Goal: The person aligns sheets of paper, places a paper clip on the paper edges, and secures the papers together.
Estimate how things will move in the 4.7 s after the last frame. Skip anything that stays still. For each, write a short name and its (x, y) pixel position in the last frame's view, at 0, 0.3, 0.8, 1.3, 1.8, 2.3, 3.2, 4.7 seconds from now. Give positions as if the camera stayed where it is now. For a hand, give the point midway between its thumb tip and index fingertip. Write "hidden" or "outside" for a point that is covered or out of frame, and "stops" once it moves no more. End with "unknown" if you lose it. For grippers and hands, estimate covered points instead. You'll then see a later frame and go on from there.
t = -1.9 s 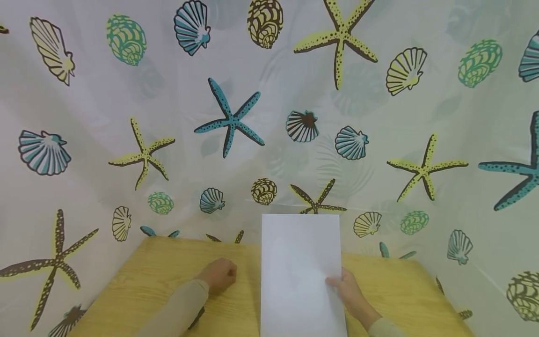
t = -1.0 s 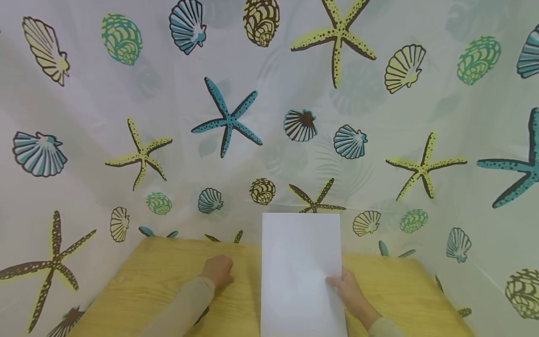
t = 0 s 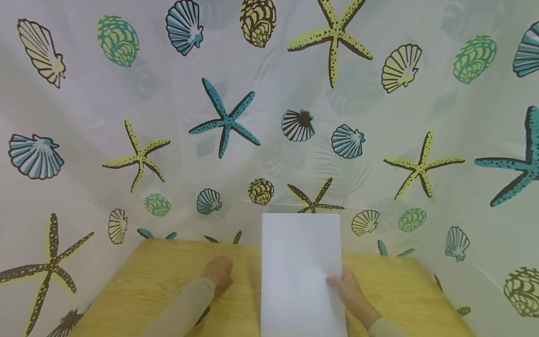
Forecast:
left hand: (232, 272) (232, 274) (233, 273) (236, 270) (236, 267) (236, 266) (240, 262) (247, 251)

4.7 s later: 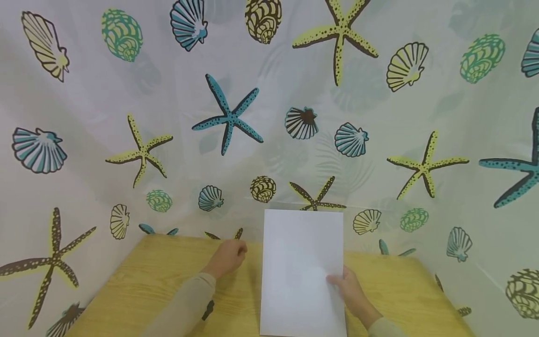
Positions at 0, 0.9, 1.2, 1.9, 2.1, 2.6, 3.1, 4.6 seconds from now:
left hand: (248, 248) (248, 250) (248, 250) (250, 243) (250, 241) (250, 235) (252, 231) (260, 214)

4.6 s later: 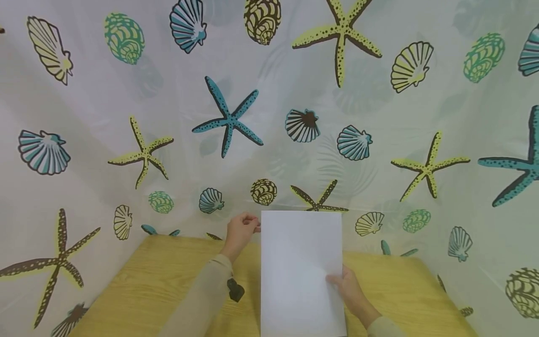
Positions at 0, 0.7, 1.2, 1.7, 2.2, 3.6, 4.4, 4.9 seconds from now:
small red paper clip: (257, 225) (256, 222) (255, 217) (256, 213) (260, 212) (266, 211) stops
left hand: (260, 217) (259, 214) (259, 210) (259, 207) (262, 207) (269, 209) stops

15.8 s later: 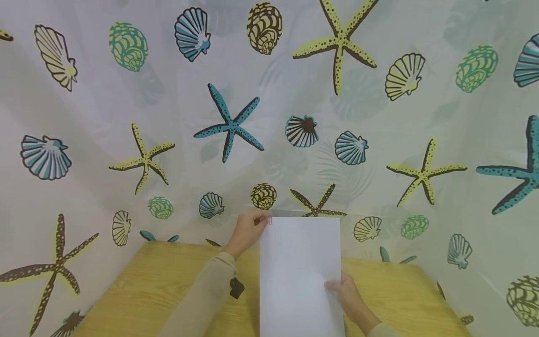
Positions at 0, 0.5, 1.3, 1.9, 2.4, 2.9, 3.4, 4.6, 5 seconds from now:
left hand: (271, 216) (271, 216) (269, 228) (269, 238) (272, 251) (274, 256) (274, 262) (274, 268) (273, 270)

